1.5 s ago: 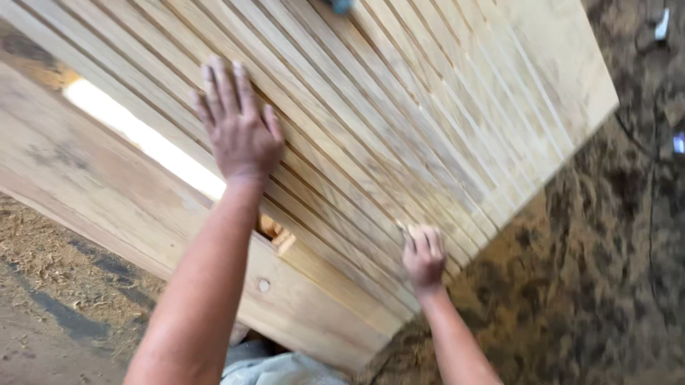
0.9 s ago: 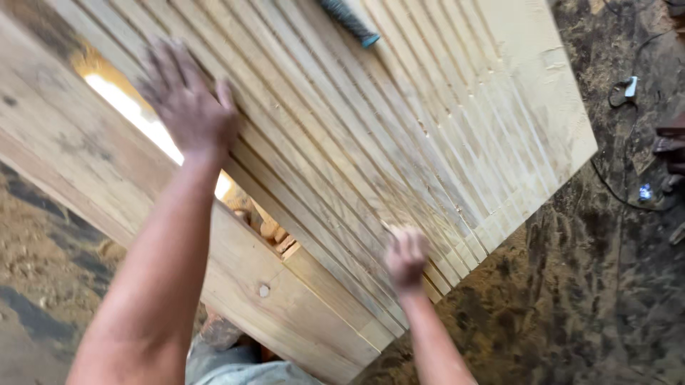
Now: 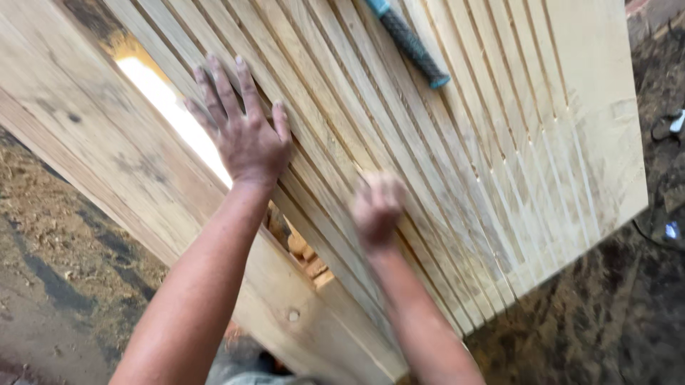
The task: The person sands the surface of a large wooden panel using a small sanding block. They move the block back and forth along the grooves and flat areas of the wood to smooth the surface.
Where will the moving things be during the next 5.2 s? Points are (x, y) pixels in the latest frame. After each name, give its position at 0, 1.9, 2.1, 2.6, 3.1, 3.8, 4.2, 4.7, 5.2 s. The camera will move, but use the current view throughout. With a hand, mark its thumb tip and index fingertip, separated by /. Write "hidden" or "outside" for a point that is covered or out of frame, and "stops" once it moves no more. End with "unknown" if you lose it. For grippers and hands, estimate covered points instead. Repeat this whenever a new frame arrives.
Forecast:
small thin sanding block: (366, 175) (469, 354) (454, 323) (466, 332) (469, 343) (454, 313) (469, 340) (460, 358) (387, 254)
left hand: (282, 114)/(241, 73) (362, 213)/(324, 189) (372, 206)/(335, 184) (366, 202)/(333, 178) (365, 211)/(334, 186) (366, 210)/(336, 183) (362, 210)/(329, 187) (362, 207)/(329, 184) (361, 209)/(330, 181)
right hand: (365, 187)/(366, 179) (468, 345)/(470, 351) (457, 321)/(456, 325) (466, 330)/(466, 333) (473, 340)/(471, 345) (455, 313)/(454, 317) (475, 344)/(471, 343) (461, 361)/(464, 362) (394, 255)/(394, 257)

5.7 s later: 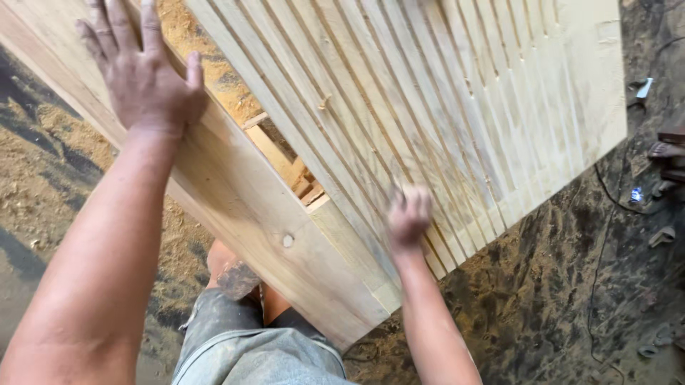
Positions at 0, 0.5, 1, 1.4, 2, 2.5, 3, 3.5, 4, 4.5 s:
small thin sanding block: (397, 188) (372, 136) outside (352, 109) (350, 77) (330, 41) outside outside outside outside
left hand: (191, 45)/outside (185, 42)/outside (188, 44)/outside outside outside outside outside outside outside outside
right hand: (401, 188)/(406, 185) (377, 141)/(377, 134) outside (355, 101)/(359, 99) (350, 75)/(353, 65) (336, 48)/(332, 39) outside outside outside outside

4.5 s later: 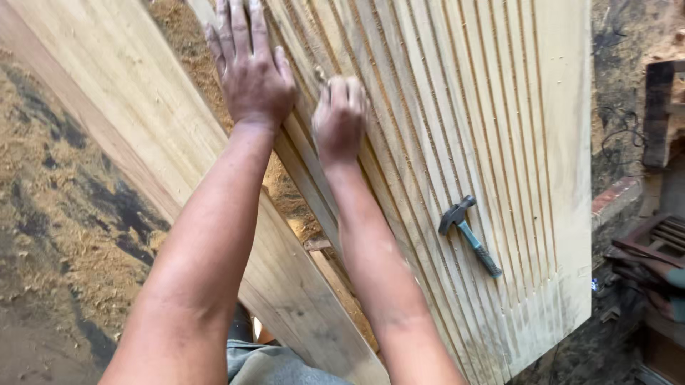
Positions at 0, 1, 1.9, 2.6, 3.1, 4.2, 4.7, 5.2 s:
small thin sanding block: (323, 79) (424, 288) (338, 108) (302, 36) (300, 20) outside outside outside
left hand: (278, 52)/(250, 5) (282, 46)/(258, 2) (270, 46)/(249, 0) outside outside outside outside outside
right hand: (330, 96)/(332, 94) (423, 281)/(427, 279) (338, 112)/(344, 104) (302, 39)/(305, 33) (305, 31)/(305, 23) outside outside outside

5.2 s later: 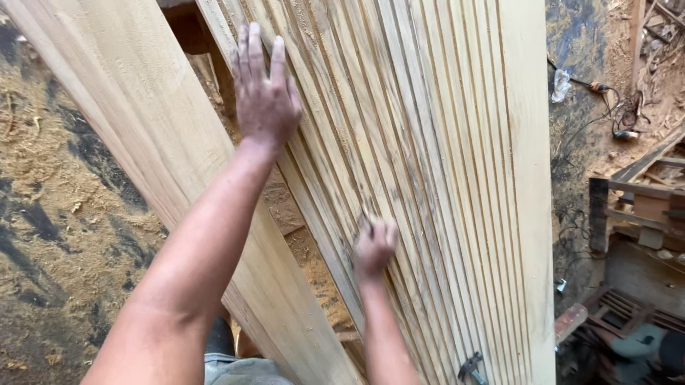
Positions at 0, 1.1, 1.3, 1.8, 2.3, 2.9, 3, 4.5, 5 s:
small thin sanding block: (367, 219) (308, 45) (326, 103) (348, 165) (407, 310) (386, 286) (355, 217) (296, 74) (387, 278)
left hand: (285, 78)/(277, 43) (276, 68)/(276, 47) (275, 67)/(278, 46) (265, 71)/(275, 47) (289, 96)/(272, 73) (310, 125)/(288, 92) (306, 128)/(288, 94) (255, 21)/outside (244, 32)/outside
right hand: (369, 222)/(370, 219) (311, 72)/(318, 62) (330, 121)/(326, 107) (350, 179)/(349, 182) (408, 311)/(410, 311) (385, 285)/(387, 286) (358, 221)/(356, 222) (301, 83)/(301, 81) (387, 272)/(389, 274)

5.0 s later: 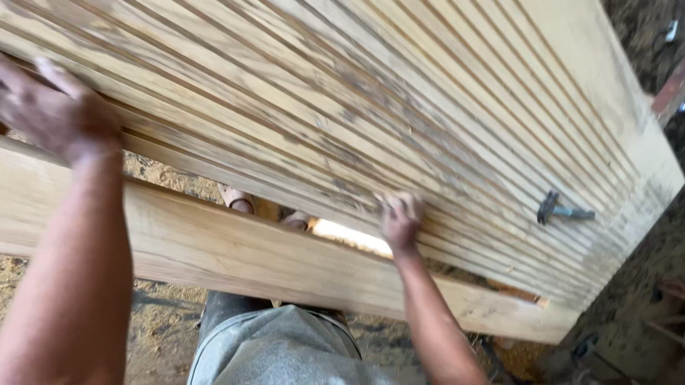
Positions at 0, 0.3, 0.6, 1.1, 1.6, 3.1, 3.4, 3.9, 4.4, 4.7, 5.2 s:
small thin sanding block: (383, 200) (327, 176) (389, 205) (464, 239) (516, 262) (529, 273) (523, 271) (547, 289) (552, 291) stops
right hand: (380, 194)/(383, 195) (335, 179)/(335, 180) (396, 206)/(396, 204) (497, 254)/(513, 252) (519, 259)/(525, 261) (531, 271)/(531, 270) (525, 272)/(524, 269) (549, 288)/(553, 289) (553, 288)/(558, 290) stops

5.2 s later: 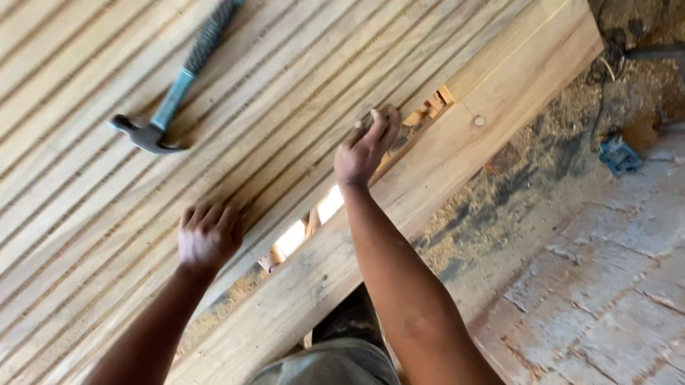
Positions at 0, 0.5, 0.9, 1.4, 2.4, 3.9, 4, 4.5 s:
small thin sanding block: (366, 122) (384, 129) (497, 0) (500, 7) outside (486, 19) (482, 17) (363, 112)
left hand: (242, 207)/(239, 201) (333, 135)/(330, 126) (408, 58)/(409, 41) (425, 47)/(419, 45) outside (391, 100)/(366, 83) (367, 126)/(338, 116) (162, 288)/(142, 321)
right hand: (363, 121)/(374, 108) (385, 119)/(388, 112) (496, 3)/outside (504, 5)/outside outside outside/(492, 5) outside/(490, 2) (373, 113)/(368, 104)

